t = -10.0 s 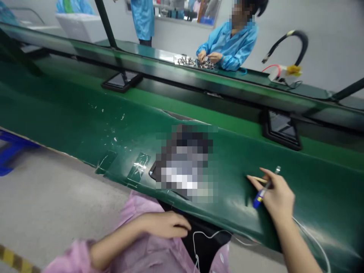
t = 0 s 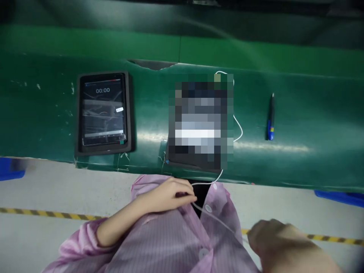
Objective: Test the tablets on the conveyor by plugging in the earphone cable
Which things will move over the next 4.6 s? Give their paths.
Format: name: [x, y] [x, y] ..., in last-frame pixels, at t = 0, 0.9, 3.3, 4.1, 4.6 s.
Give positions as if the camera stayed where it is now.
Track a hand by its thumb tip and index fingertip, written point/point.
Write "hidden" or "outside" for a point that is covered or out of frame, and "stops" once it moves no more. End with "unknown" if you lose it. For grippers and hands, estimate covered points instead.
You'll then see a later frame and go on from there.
black tablet: [199, 123] [201, 123] [258, 110] stops
black tablet: [104, 111] [104, 111] [103, 115] [178, 145] [179, 147]
black foam tray: [104, 151] [104, 151] [111, 150] [174, 179] [177, 183]
white earphone cable: [240, 133] [239, 136] [269, 148] [225, 134] [234, 143]
left hand: [196, 197]/[197, 202] [189, 159]/[179, 125] [69, 98]/[78, 101] [146, 136]/[154, 126] [147, 135]/[156, 127]
right hand: outside [207, 74]/[212, 87] [227, 127]/[217, 126] [191, 94]/[193, 110] [191, 103]/[195, 111]

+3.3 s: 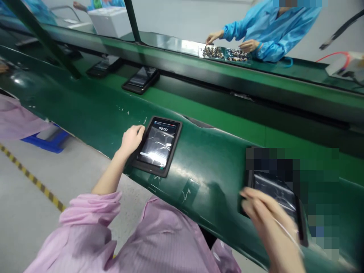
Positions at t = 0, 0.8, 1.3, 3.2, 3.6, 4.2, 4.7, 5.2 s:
black tablet: [158, 144] [199, 188] [199, 190] [228, 177] [215, 172] [219, 173] [217, 169] [202, 166]
black foam tray: [151, 169] [189, 219] [191, 225] [200, 199] stops
white earphone cable: [284, 231] [245, 199] [251, 212] hidden [329, 225] [312, 229] [304, 187] [239, 179]
left hand: [145, 127]/[147, 129] [178, 169]/[186, 164] [179, 169]/[187, 165] [193, 155]/[203, 157] [184, 159]/[192, 159] [186, 165]/[198, 163] [190, 153]/[195, 156] [192, 134]/[193, 141]
right hand: [249, 196]/[240, 190] [223, 156]/[219, 164] [221, 160]/[220, 165] unknown

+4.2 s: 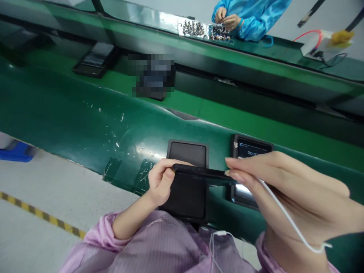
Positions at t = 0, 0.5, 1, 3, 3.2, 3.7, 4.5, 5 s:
black tablet: [204, 174] [201, 169] [190, 164] [189, 161] stops
white earphone cable: [287, 216] [281, 175] [224, 169] stops
left hand: [167, 172]/[181, 166] [171, 158]/[178, 158] [175, 130]/[178, 137] [186, 174]/[174, 149] [187, 175]/[175, 149] [186, 176]/[175, 149] [186, 180]/[175, 150] [184, 184]/[173, 154]
right hand: [229, 167]/[226, 165] [220, 143]/[220, 142] [227, 257]/[209, 247] unknown

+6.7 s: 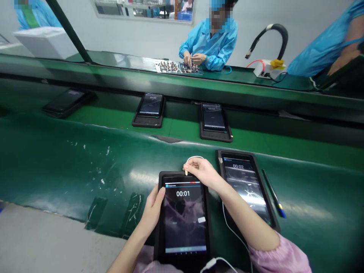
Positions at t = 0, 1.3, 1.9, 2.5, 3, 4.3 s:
black tablet: [185, 217] [302, 135] stops
black foam tray: [183, 262] [309, 153] stops
black tablet: [213, 117] [231, 120] [240, 120] [219, 124] [187, 169] [177, 198]
black foam tray: [216, 135] [232, 137] [240, 138] [219, 138] [182, 209] [170, 254]
white earphone cable: [227, 224] hidden hidden [289, 234] [290, 246] [227, 194]
left hand: [165, 185]/[170, 182] [254, 108]/[247, 105] [230, 131]/[224, 130] [208, 125]/[204, 128] [161, 194]/[165, 185] [168, 233]/[157, 191]

